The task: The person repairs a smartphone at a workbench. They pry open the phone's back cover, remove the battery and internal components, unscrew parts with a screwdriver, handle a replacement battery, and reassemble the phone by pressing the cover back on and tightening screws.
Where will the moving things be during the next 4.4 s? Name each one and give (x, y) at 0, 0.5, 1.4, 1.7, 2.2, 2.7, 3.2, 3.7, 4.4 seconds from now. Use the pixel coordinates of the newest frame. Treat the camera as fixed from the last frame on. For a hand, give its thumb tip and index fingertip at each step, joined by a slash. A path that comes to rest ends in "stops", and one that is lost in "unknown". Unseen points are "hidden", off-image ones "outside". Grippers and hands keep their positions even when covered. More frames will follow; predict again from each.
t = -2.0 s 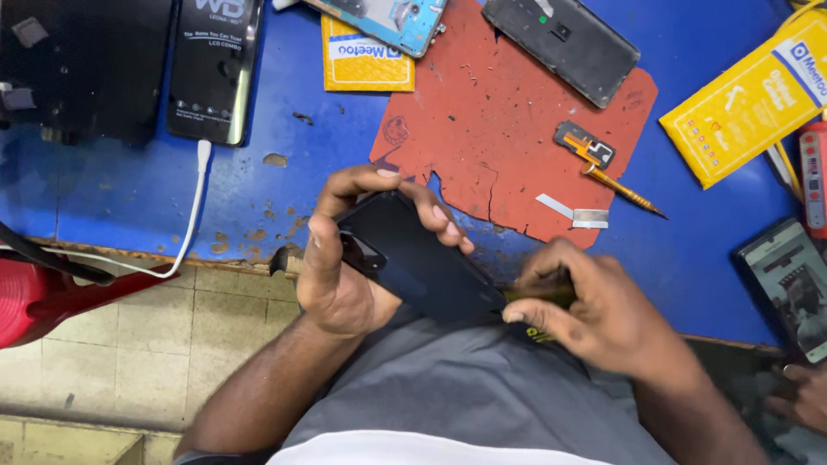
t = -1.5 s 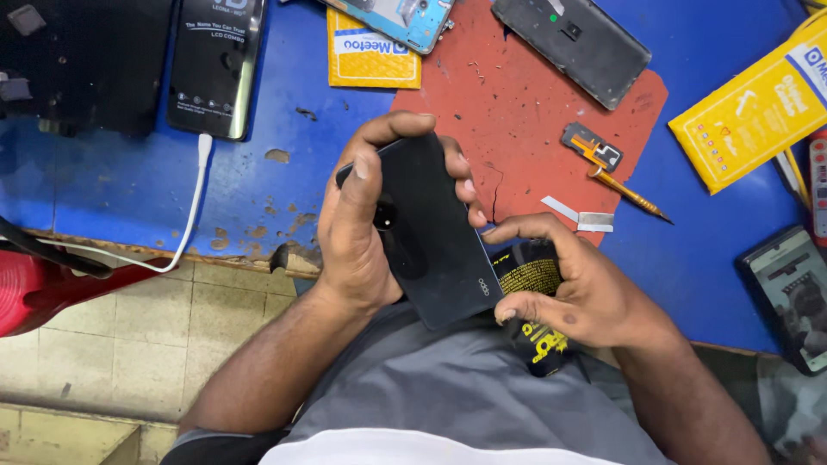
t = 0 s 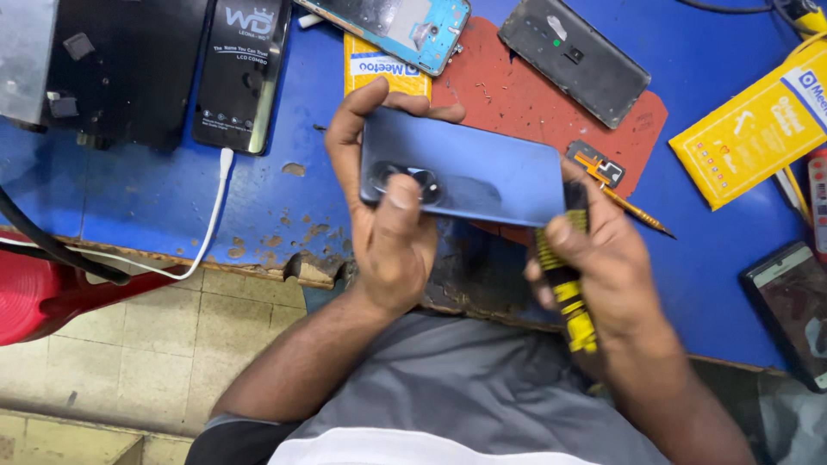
black smartphone body: (463, 171) (481, 184) (509, 175) (503, 190) (499, 199) (493, 211) (497, 203) (497, 208) (499, 216)
phone back cover with gray inside: (463, 169) (481, 181) (509, 181) (499, 211) (492, 228) (494, 235) (497, 225) (480, 226) (477, 238)
black and yellow pry card: (569, 287) (567, 295) (587, 275) (569, 279) (560, 306) (581, 308) (648, 195) stops
left hand: (403, 180)/(376, 103) (445, 202)/(405, 159) (462, 221)/(420, 128) (454, 212)/(446, 157) (444, 207)/(451, 176) (433, 211)/(453, 200) (442, 211)/(463, 196) (450, 210)/(438, 156) (438, 214)/(438, 166)
right hand: (550, 223)/(552, 165) (540, 221)/(554, 147) (568, 216)/(581, 195) (549, 249)/(564, 223) (544, 271)/(531, 249) (542, 285)/(551, 245) (529, 246)/(554, 215) (486, 238)/(502, 232) (484, 246)/(500, 248)

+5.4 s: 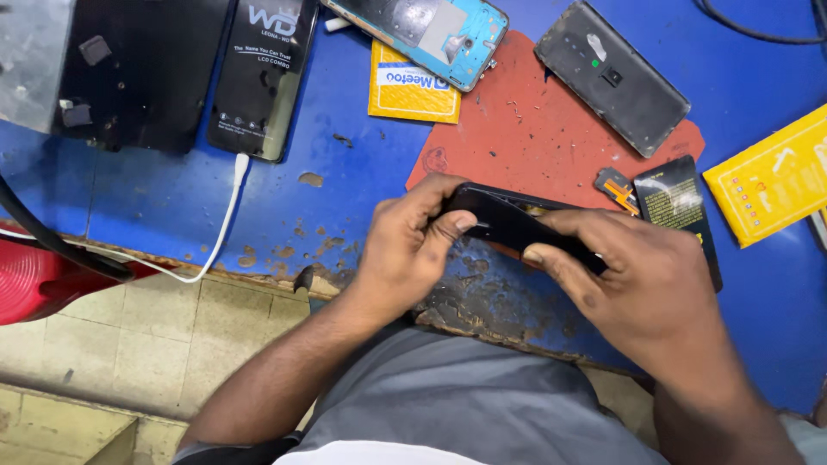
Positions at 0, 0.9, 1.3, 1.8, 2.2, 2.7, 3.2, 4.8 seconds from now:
black smartphone body: (536, 217) (543, 217) (537, 210) (546, 194) (532, 187) (506, 181) (491, 187) (478, 219)
phone back cover with gray inside: (527, 232) (504, 251) (529, 227) (535, 202) (504, 255) (476, 267) (477, 287) (739, 179)
left hand: (469, 212)/(471, 198) (459, 213)/(480, 200) (482, 198)/(491, 163) (454, 96)/(554, 125) (427, 95)/(533, 115) (431, 108)/(500, 101) (453, 171)/(466, 142) (437, 228)/(430, 164)
right hand: (529, 253)/(548, 222) (501, 262)/(516, 263) (529, 240)/(549, 227) (545, 216)/(576, 215) (514, 258)/(520, 257) (474, 283)/(467, 263) (501, 307)/(499, 289) unknown

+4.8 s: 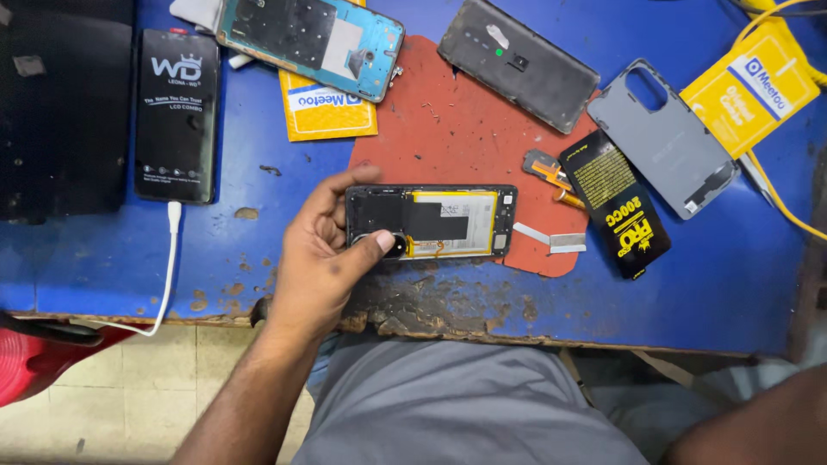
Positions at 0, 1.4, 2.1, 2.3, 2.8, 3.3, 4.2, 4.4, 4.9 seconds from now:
black smartphone body: (430, 222) (428, 211) (430, 211) (432, 211) (428, 202) (435, 198) (444, 195) (450, 193) (444, 183)
red tool with thin metal tip: hidden (556, 235) (536, 239) (535, 240) (505, 251) (504, 240) (457, 264) (448, 266) (458, 264)
left hand: (391, 238)/(374, 177) (390, 236)/(388, 215) (394, 235)/(391, 212) (395, 233)/(392, 211) (393, 230)/(390, 207) (402, 229)/(402, 205) (408, 236)/(408, 197) (411, 244)/(411, 191) (413, 266)/(409, 166)

